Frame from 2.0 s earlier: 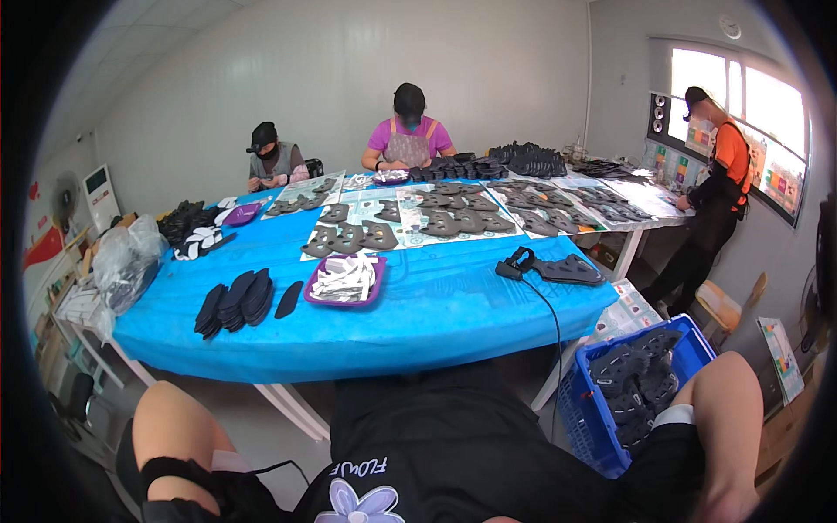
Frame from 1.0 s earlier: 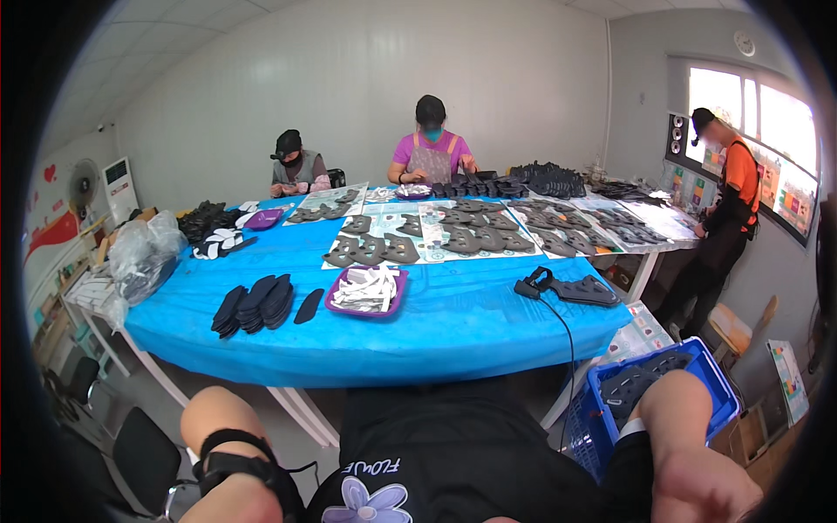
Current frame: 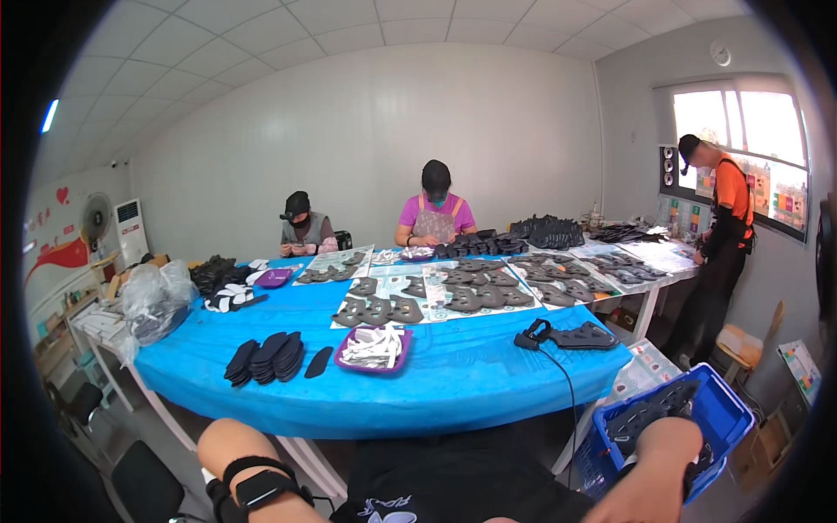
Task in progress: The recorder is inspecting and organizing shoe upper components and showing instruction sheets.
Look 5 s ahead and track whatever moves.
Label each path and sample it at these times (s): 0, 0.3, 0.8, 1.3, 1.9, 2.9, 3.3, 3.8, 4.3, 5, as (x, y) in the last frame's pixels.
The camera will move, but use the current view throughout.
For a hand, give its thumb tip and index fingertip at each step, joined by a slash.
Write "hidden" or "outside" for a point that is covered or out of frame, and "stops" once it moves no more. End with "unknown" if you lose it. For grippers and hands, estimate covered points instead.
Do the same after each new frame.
left hand: outside (364, 495)/(382, 491) (377, 479)/(365, 477) (376, 469)/(369, 467) (379, 488)/(372, 491) (397, 346)/(392, 356) (367, 444)/(367, 447) (381, 471)/(371, 474) (344, 389)/(341, 382) (349, 392)/(338, 376)
right hand: outside (573, 501)/(554, 496) (534, 470)/(543, 466) (526, 448)/(527, 446) (506, 453)/(511, 452) (525, 414)/(525, 411) (557, 443)/(560, 439) (525, 460)/(535, 458) (521, 397)/(517, 390) (537, 358)/(544, 335)

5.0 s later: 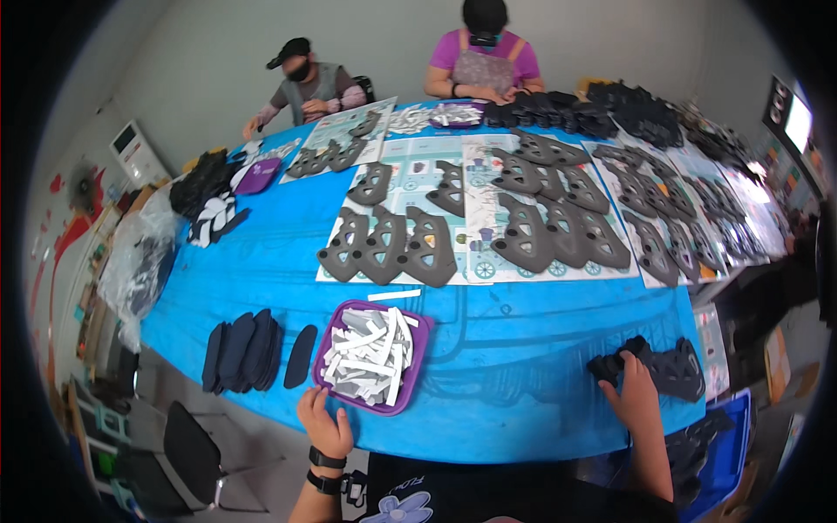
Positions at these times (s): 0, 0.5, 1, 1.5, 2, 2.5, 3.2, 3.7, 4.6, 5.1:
black wrist camera with strap: (607, 369) (603, 374) (566, 440) outside outside outside (592, 511) outside (579, 515) (586, 508)
left hand: (341, 412)/(324, 391) (346, 425)/(336, 409) (567, 477)/(580, 422) outside outside outside/(605, 521) outside/(606, 504) outside outside/(586, 511) outside/(597, 500)
right hand: (604, 387)/(625, 352) (604, 397)/(620, 384) (566, 473)/(585, 468) outside outside/(652, 522) unknown

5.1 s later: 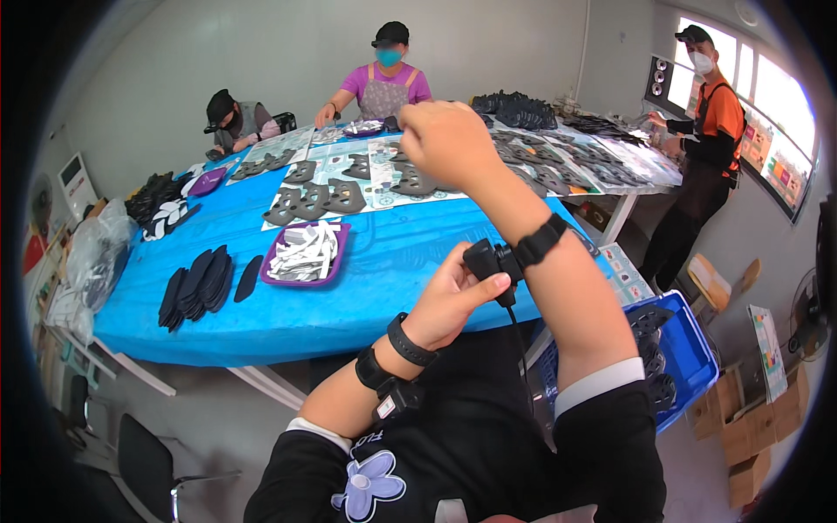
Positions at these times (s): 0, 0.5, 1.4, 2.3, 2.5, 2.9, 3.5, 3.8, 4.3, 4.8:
black wrist camera with strap: (489, 264) (608, 420) (607, 409) (555, 410) (528, 371) (481, 362) (465, 354) (467, 355) (572, 405) hidden
left hand: (500, 273)/(495, 254) (292, 366)/(267, 247) (193, 326)/(139, 304) (347, 333)/(348, 302) (430, 365)/(440, 335) (486, 386)/(490, 346) (473, 365)/(481, 343) (472, 371)/(482, 347) (282, 346)/(194, 259) (269, 362)/(193, 284)
right hand: (409, 132)/(412, 127) (744, 407)/(762, 388) (626, 346)/(686, 448) (469, 322)/(450, 305) (433, 254)/(418, 237) (380, 236)/(373, 227) (396, 225)/(380, 223) (417, 243)/(400, 240) (610, 314)/(693, 262) (493, 434)/(450, 413)

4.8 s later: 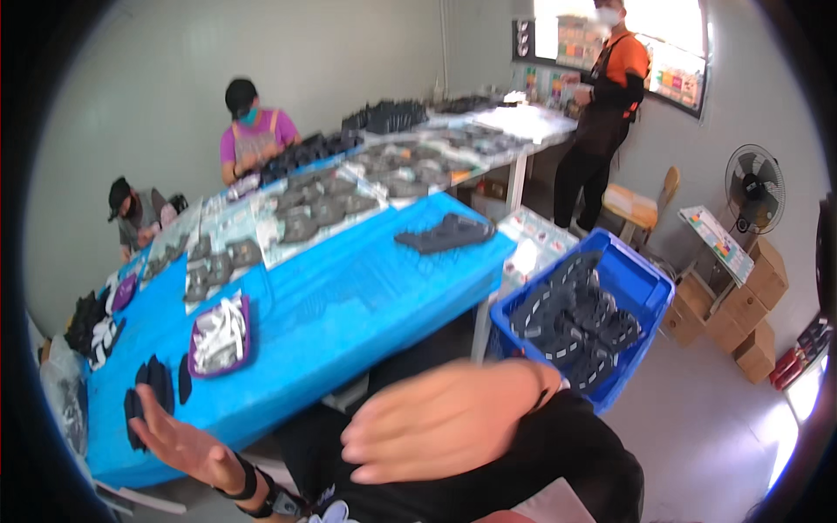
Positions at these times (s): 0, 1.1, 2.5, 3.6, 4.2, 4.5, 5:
black wrist camera with strap: hidden (467, 423) (567, 355) (525, 344) (400, 317) stops
left hand: (212, 457)/(132, 408) (241, 428)/(253, 425) (524, 441)/(523, 438) (387, 343)/(397, 328) (295, 297)/(296, 286) (309, 322)/(312, 311) (313, 324)/(315, 314)
right hand: (423, 469)/(375, 461) (359, 408)/(366, 413) (497, 379)/(477, 384) (422, 305)/(418, 294) (304, 283)/(306, 280) (311, 279)/(312, 279) (322, 279)/(323, 280)

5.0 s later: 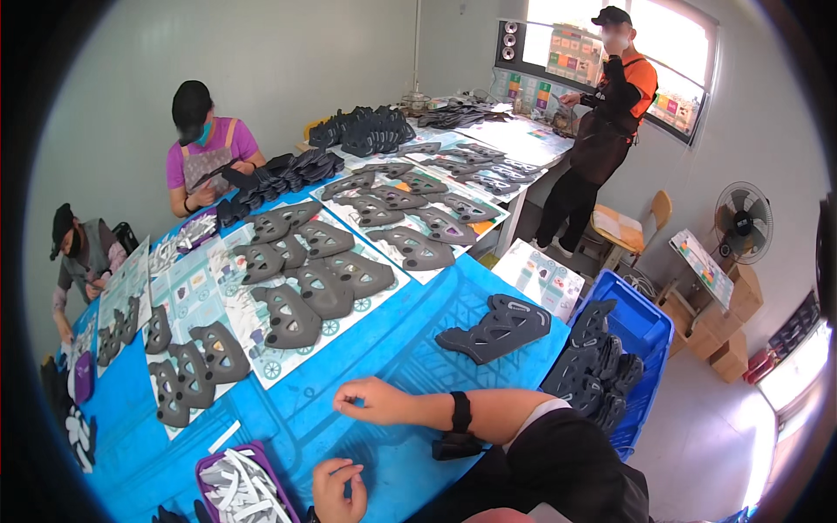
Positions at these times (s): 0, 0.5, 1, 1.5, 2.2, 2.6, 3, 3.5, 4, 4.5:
right hand: (340, 407)/(339, 405) (341, 410)/(342, 407) (343, 409)/(344, 405) (351, 411)/(349, 409) (344, 402)/(344, 398) (344, 404)/(345, 400) (343, 406)/(346, 402) (347, 411)/(347, 409) (348, 415)/(366, 435) (347, 391)/(337, 384)

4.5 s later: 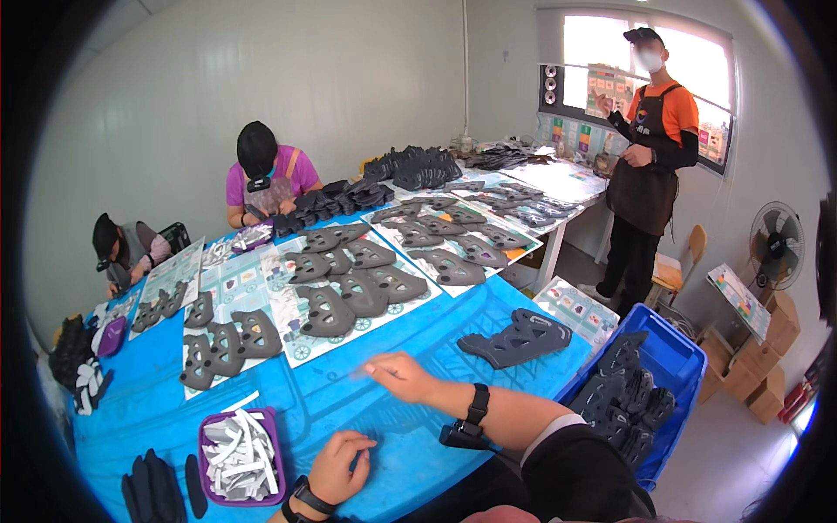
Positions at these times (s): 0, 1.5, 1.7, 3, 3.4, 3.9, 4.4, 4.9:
left hand: (366, 453)/(371, 443) (378, 460)/(387, 455) (378, 463)/(383, 452) (371, 453)/(349, 425) stops
right hand: (366, 370)/(359, 365) (361, 398)/(379, 398) (361, 401)/(379, 400) (379, 461)/(359, 453) (385, 466)/(369, 453) (386, 465)/(374, 453) stops

